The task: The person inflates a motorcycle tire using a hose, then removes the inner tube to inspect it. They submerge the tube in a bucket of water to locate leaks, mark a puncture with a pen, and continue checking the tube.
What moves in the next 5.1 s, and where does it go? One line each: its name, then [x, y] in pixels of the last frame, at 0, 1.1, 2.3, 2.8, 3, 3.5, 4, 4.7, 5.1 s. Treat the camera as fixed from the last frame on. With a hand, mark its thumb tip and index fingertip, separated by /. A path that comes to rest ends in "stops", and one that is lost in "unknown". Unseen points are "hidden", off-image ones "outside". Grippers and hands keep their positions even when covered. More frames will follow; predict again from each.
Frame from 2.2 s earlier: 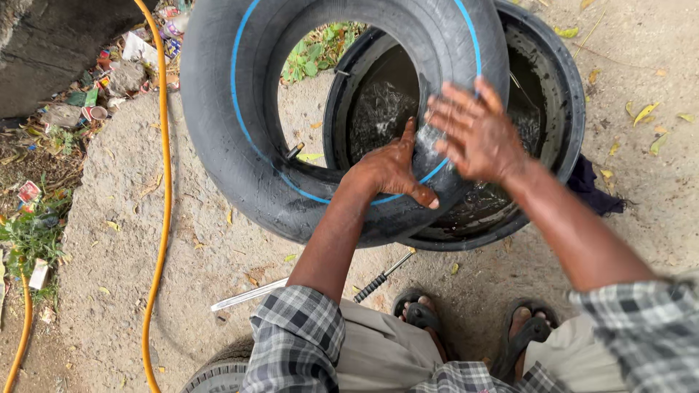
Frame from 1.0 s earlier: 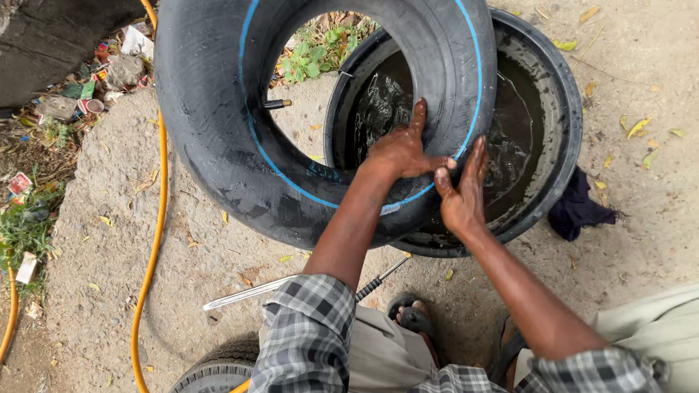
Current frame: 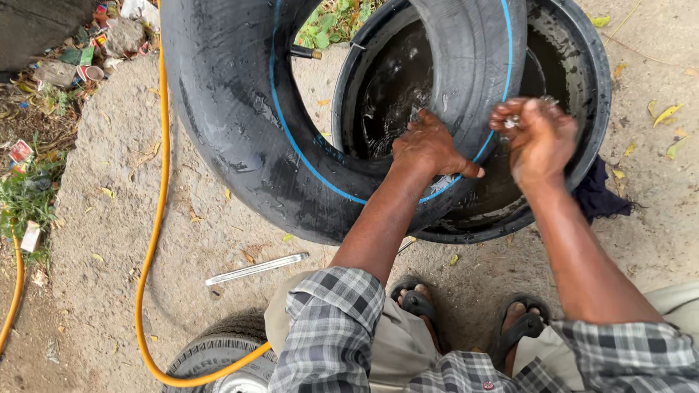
black inner tube with blue stripe: [273, 109] [297, 114] [285, 82] [292, 84] [303, 83] [334, 101] [330, 86] [314, 85] [313, 83]
left hand: [477, 185]/[416, 114] [451, 206]/[416, 156] [448, 190]/[447, 90] [447, 193]/[420, 107] [450, 196]/[420, 102] [454, 195]/[416, 100] [449, 189]/[421, 101] [451, 189]/[418, 103] [453, 189]/[425, 116]
right hand: [514, 110]/[502, 112] [459, 135]/[474, 96] [518, 126]/[510, 114] [447, 144]/[442, 108] [464, 101]/[464, 65] [443, 99]/[456, 89] [447, 119]/[440, 85] [444, 82]/[444, 65] [445, 67]/[444, 55]

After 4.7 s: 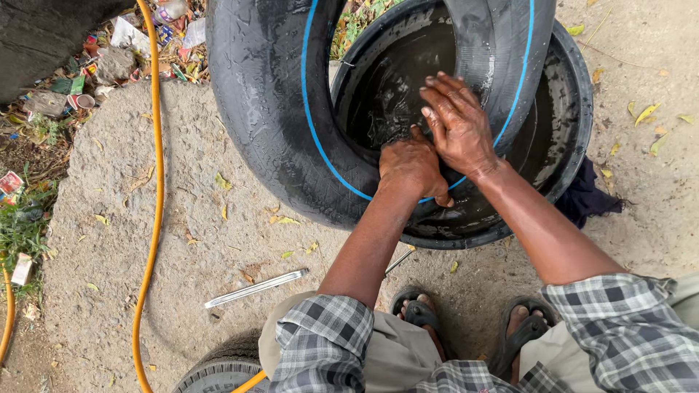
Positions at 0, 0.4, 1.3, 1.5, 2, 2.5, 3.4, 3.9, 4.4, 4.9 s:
black inner tube with blue stripe: [308, 109] [307, 107] [309, 96] [306, 94] [309, 97] [309, 100] [308, 96] [302, 93] [292, 100] [286, 106]
left hand: [445, 209]/[410, 125] [447, 209]/[417, 137] [447, 206]/[416, 126] [444, 203]/[420, 140] [443, 206]/[416, 130] [442, 206]/[415, 130] [441, 202]/[412, 132] [431, 193]/[409, 119] [438, 192]/[408, 112] [441, 187]/[403, 107]
right hand: [434, 106]/[434, 89] [435, 92]/[434, 81] [488, 47]/[471, 46] [448, 104]/[421, 105] [518, 36]/[480, 37] [519, 59]/[460, 60] [510, 53]/[439, 57] [539, 91]/[519, 94] [507, 132]/[505, 139] [469, 88]/[460, 95]

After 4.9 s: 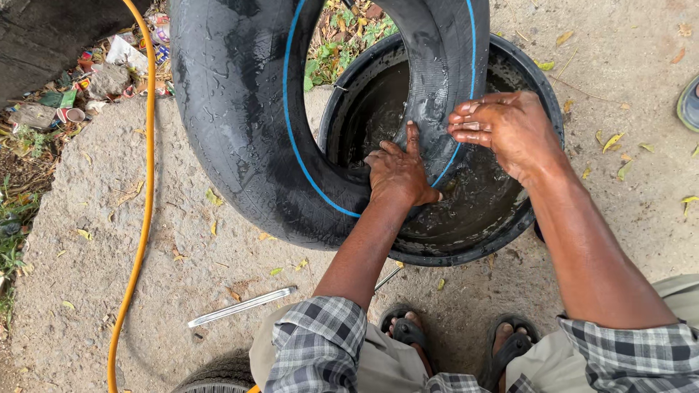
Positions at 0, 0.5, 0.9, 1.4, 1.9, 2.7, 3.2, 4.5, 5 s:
black inner tube with blue stripe: [291, 118] [290, 118] [296, 117] [291, 125] [292, 124] [289, 124] [291, 125] [292, 127] [279, 110]
left hand: [440, 202]/[405, 123] [440, 200]/[405, 122] [440, 200]/[411, 120] [446, 198]/[411, 119] [444, 192]/[415, 119] [442, 190]/[415, 117] [441, 190]/[410, 114] [441, 177]/[433, 118] [423, 185]/[401, 119]
right hand: [470, 107]/[461, 113] [518, 72]/[498, 75] [492, 159]/[487, 156] [477, 128]/[469, 133] [464, 98]/[452, 108] [470, 89]/[456, 99] [460, 148]/[437, 124] [473, 150]/[492, 134] [430, 179]/[437, 160]

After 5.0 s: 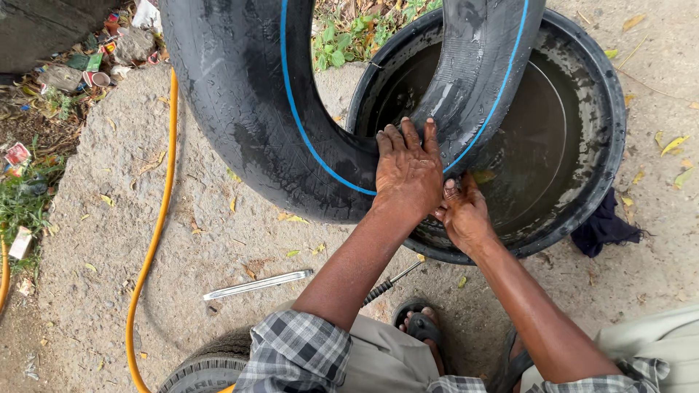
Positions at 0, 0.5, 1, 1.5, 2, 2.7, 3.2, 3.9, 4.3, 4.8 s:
black inner tube with blue stripe: [295, 104] [295, 107] [303, 106] [301, 103] [292, 100] [279, 109] [265, 103] [254, 99] [268, 99] [297, 100]
left hand: [443, 185]/[422, 116] [428, 169]/[442, 118] [424, 165]/[448, 130] [424, 166]/[431, 118] [423, 173]/[417, 107] [447, 183]/[412, 103] [448, 179]/[402, 101] [434, 181]/[400, 106] [435, 180]/[403, 110] [430, 174]/[410, 115]
right hand: [448, 179]/[455, 161] [495, 175]/[496, 175] [514, 106]/[502, 115] [512, 74]/[494, 84] [503, 171]/[497, 172] [476, 113]/[457, 107] [500, 141]/[503, 133] [545, 132]/[550, 112] [527, 151]/[531, 132] [522, 154]/[526, 131]

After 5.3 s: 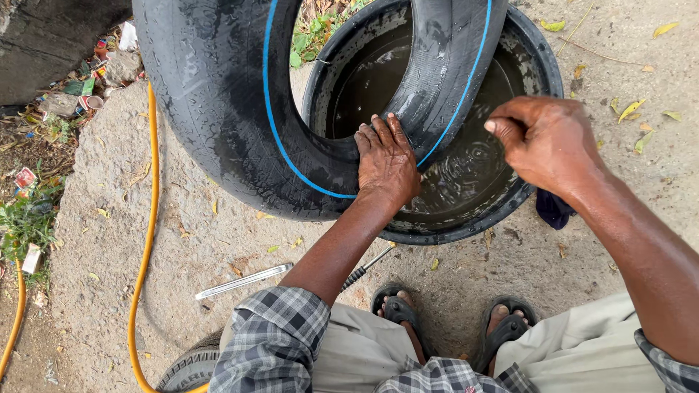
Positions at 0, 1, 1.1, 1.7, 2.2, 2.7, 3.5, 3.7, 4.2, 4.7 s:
black inner tube with blue stripe: [273, 104] [290, 113] [299, 115] [286, 121] [282, 121] [281, 114] [260, 100] [256, 103] [266, 113] [226, 86]
left hand: [419, 178]/[388, 115] [414, 173]/[389, 121] [409, 168]/[390, 122] [408, 173]/[386, 126] [409, 183]/[382, 127] [415, 185]/[385, 127] [415, 189]/[381, 122] [413, 188]/[379, 121] [409, 185]/[375, 120] [392, 182]/[354, 117]
right hand: [496, 130]/[493, 126] [453, 187]/[453, 190] [455, 171]/[455, 176] [416, 124]/[404, 125] [431, 95]/[415, 96] [487, 103]/[487, 92] [559, 136]/[565, 132] [573, 136]/[615, 86] [582, 108]/[599, 90] [592, 81]/[598, 78]

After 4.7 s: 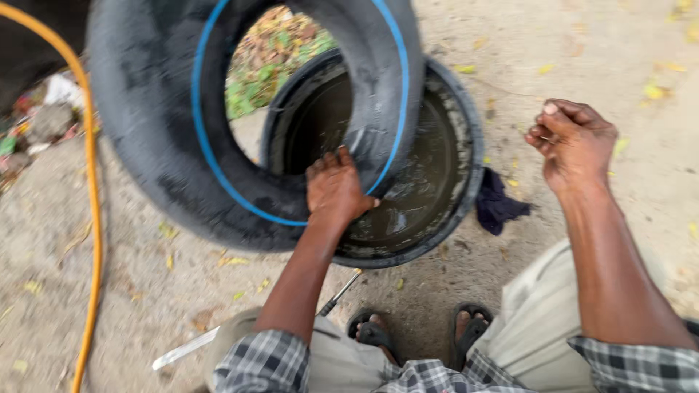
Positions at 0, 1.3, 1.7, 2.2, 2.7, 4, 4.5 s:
black inner tube with blue stripe: [208, 120] [223, 122] [222, 125] [229, 127] [234, 151] [238, 149] [233, 144]
black pen: hidden hidden [534, 172] [438, 173] [442, 138] [421, 179] [417, 180]
left hand: [375, 207]/[335, 146] [378, 207]/[335, 144] [365, 200]/[332, 140] [375, 211]/[341, 161] [371, 218]/[338, 163] stops
right hand: [547, 108]/[552, 106] [612, 172]/[613, 157] [516, 183]/[521, 160] [410, 172]/[425, 163] [429, 140]/[437, 125] [380, 174]/[382, 172] [375, 176]/[378, 174]

